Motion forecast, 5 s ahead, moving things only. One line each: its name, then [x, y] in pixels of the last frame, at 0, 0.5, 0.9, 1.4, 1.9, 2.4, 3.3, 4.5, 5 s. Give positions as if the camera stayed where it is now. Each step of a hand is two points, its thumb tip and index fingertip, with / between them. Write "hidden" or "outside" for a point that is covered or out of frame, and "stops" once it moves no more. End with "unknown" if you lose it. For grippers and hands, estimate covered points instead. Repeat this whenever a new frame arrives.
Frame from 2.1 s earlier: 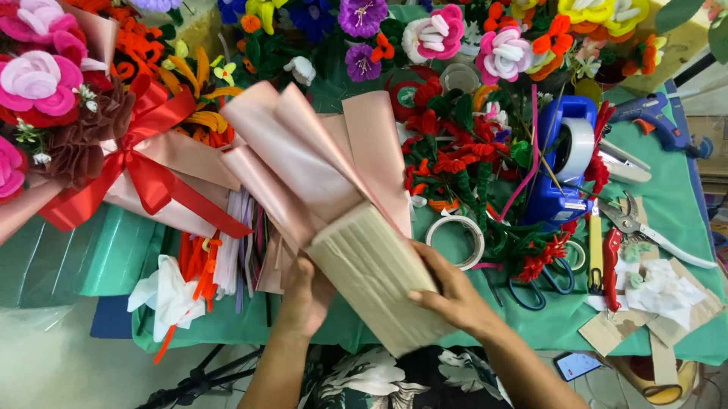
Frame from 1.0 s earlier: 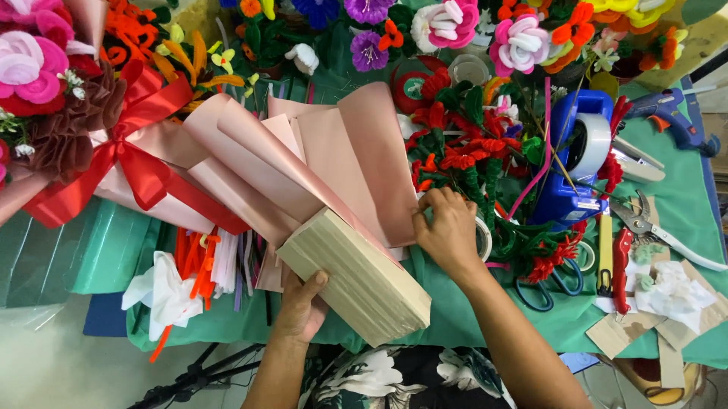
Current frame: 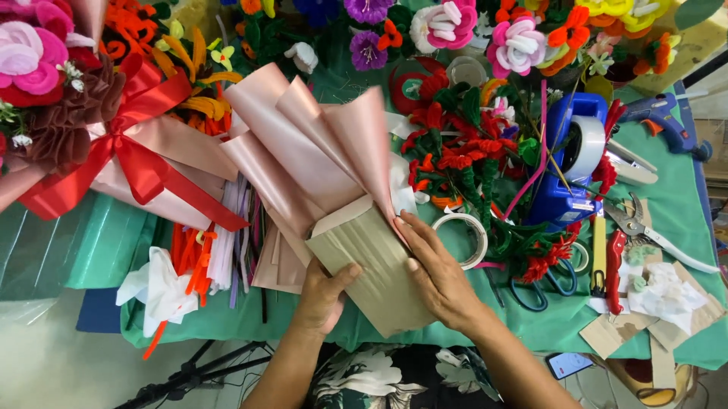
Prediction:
cardboard bouquet base with pink wrapping: [348, 232] [363, 223] [367, 222] [365, 221] [369, 222] [370, 222] [274, 206] [351, 203] [358, 205]
folded pink wrapping sheet: [366, 153] [408, 146] [418, 142] [422, 141] [427, 146] [433, 145] [307, 228] [396, 116] [398, 131]
left hand: [359, 269]/[348, 237] [377, 260]/[348, 224] [379, 258]/[348, 224] [379, 262]/[344, 222] [381, 263]/[346, 224] [380, 258]/[352, 225] [361, 278]/[359, 233] [356, 275]/[350, 212] [360, 262]/[352, 211]
right hand: [411, 259]/[395, 217] [420, 254]/[407, 227] [413, 267]/[417, 215] [404, 268]/[413, 213] [400, 269]/[411, 212] [407, 267]/[417, 216] [382, 279]/[378, 250] [393, 248]/[399, 194] [396, 239]/[401, 194]

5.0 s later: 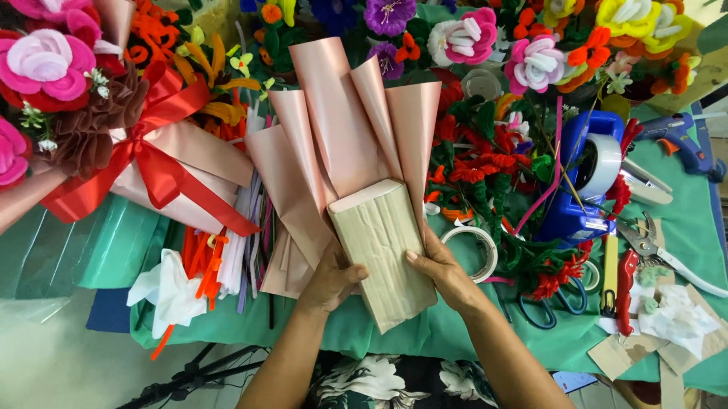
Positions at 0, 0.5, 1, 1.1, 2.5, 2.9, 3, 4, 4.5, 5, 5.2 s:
folded pink wrapping sheet: [415, 145] [416, 138] [419, 141] [421, 140] [416, 139] [416, 143] [416, 144] [421, 134] [415, 131] [418, 129] [414, 124]
left hand: [372, 274]/[365, 222] [377, 264]/[374, 224] [372, 262]/[367, 220] [375, 260]/[369, 217] [338, 219]/[337, 191] [323, 169]/[319, 157] [314, 163]/[310, 160] [382, 243]/[371, 215] [378, 247]/[364, 219] [375, 246]/[362, 214] [369, 247]/[360, 210]

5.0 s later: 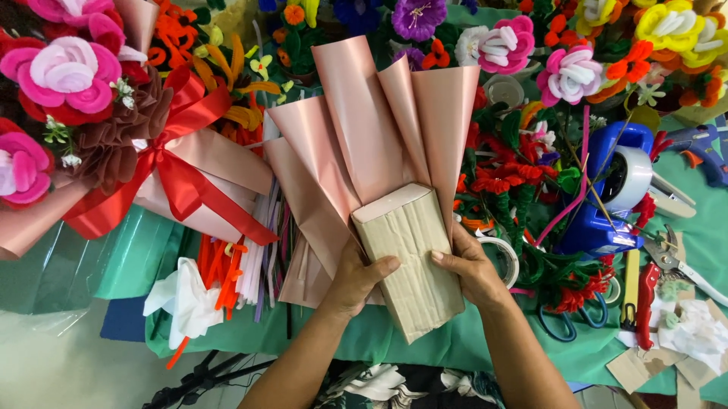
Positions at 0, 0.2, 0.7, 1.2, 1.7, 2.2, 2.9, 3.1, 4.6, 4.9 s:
cardboard bouquet base with pink wrapping: [396, 220] [395, 217] [373, 218] [350, 229] [356, 230] [352, 223] [351, 219] [354, 219] [356, 222] [386, 246]
folded pink wrapping sheet: [445, 136] [440, 132] [352, 155] [328, 268] [322, 256] [322, 250] [329, 246] [332, 246] [331, 236] [349, 241]
left hand: [404, 260]/[389, 225] [398, 261]/[385, 221] [392, 272]/[364, 215] [375, 312]/[377, 278] [393, 342]/[395, 318] [381, 269]/[375, 237] [374, 258]/[380, 241] [381, 258]/[380, 241] [384, 255]/[382, 230] [385, 252]/[385, 226]
right hand: [432, 253]/[435, 207] [431, 252]/[435, 206] [418, 241]/[409, 191] [424, 256]/[387, 249] [409, 254]/[366, 243] [400, 269]/[381, 229] [431, 260]/[424, 217] [429, 260]/[426, 217] [428, 262]/[433, 229] [459, 268]/[469, 233]

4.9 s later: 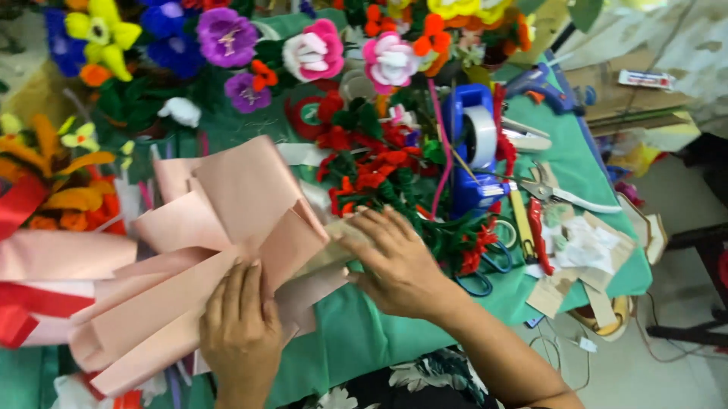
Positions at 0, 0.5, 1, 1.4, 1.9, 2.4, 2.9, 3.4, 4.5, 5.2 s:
folded pink wrapping sheet: [216, 298] [209, 293] [206, 291] [205, 291] [208, 285] [209, 285] [209, 281] [204, 284] [199, 281] [199, 281]
spiky red pipe-cleaner flower with green stem: [473, 244] [473, 244] [473, 244] [473, 244] [473, 244] [473, 244] [473, 244] [473, 244] [462, 240] [510, 226]
thin olive wire stem: [462, 162] [462, 162] [462, 162] [449, 157] [433, 149] [445, 153] [438, 184] [456, 115] [430, 165] hidden
left hand: [259, 293]/[257, 263] [283, 287]/[254, 261] [283, 287]/[255, 259] [281, 288]/[252, 260] [276, 286]/[250, 258] [277, 288]/[250, 258] [275, 289]/[250, 254] [274, 288]/[247, 255] [352, 292]/[340, 257] [427, 185]/[433, 162]
right hand: [345, 275]/[339, 239] [513, 180]/[505, 173] [470, 210]/[473, 207] [432, 172]/[461, 180] [438, 145]/[446, 156] [459, 138]/[456, 144] [437, 167]/[442, 160] [456, 157]/[451, 138] [474, 255]/[453, 239] [524, 212]/[507, 206]

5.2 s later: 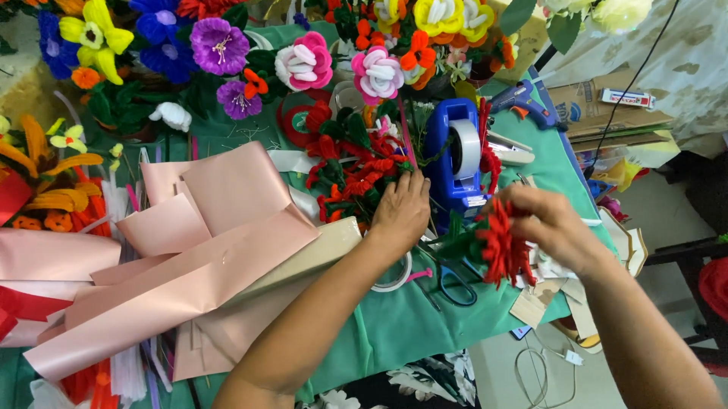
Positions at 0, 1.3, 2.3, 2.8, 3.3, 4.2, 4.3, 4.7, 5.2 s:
folded pink wrapping sheet: [182, 286] [182, 286] [182, 286] [182, 286] [189, 295] [189, 260] stops
white tape roll: [389, 267] [389, 267] [389, 267] [389, 267] [385, 261] [437, 230] [437, 232] [445, 234] [489, 242]
spiky red pipe-cleaner flower with green stem: [496, 241] [400, 123] [408, 128] stops
left hand: [420, 199]/[427, 178] [435, 222]/[443, 205] [444, 253]/[449, 220] [390, 319]/[395, 280] [319, 289]/[302, 230] [315, 274]/[293, 231] [332, 266]/[313, 225] [412, 238]/[406, 230] [406, 214]/[397, 204]
right hand: [510, 229]/[495, 222] [422, 134]/[409, 119] [508, 156]/[500, 119] [609, 242]/[601, 219] [384, 308]/[386, 284] [470, 232]/[455, 234] [471, 232]/[455, 228] [479, 238]/[465, 237] [535, 255]/[512, 259]

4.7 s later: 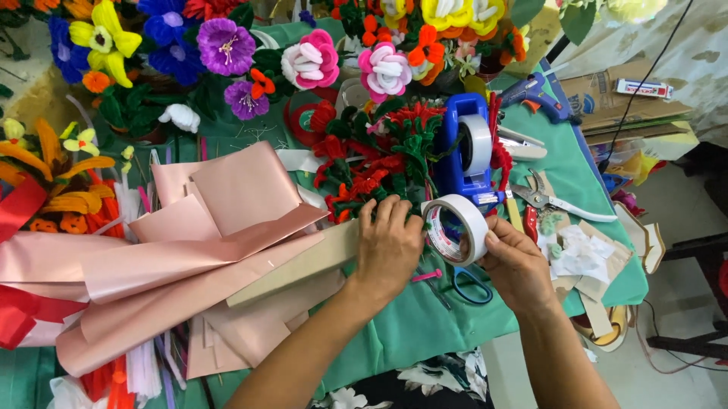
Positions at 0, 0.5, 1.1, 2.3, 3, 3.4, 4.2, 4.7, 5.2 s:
white tape roll: [455, 229] [500, 238] [406, 329] [409, 307] [398, 309] [390, 310] [375, 315] [369, 315] [364, 316]
blue-handled scissors: [462, 270] [462, 270] [462, 270] [462, 270] [462, 270] [462, 270] [479, 264] [498, 311] [427, 294]
left hand: [421, 234]/[415, 227] [415, 210]/[406, 200] [359, 304]/[362, 300] [410, 289]/[411, 293] [342, 311]/[350, 313] [384, 308]/[389, 309] [353, 294]/[358, 298] [347, 308]/[353, 309] [349, 305]/[355, 303]
right hand: [490, 234]/[475, 233] [549, 251]/[525, 255] [447, 349]/[429, 345] [406, 325]/[419, 285] [405, 329]/[410, 332] [401, 333]/[394, 325] [490, 285]/[507, 279] [519, 348]/[527, 306] [453, 315]/[452, 275]

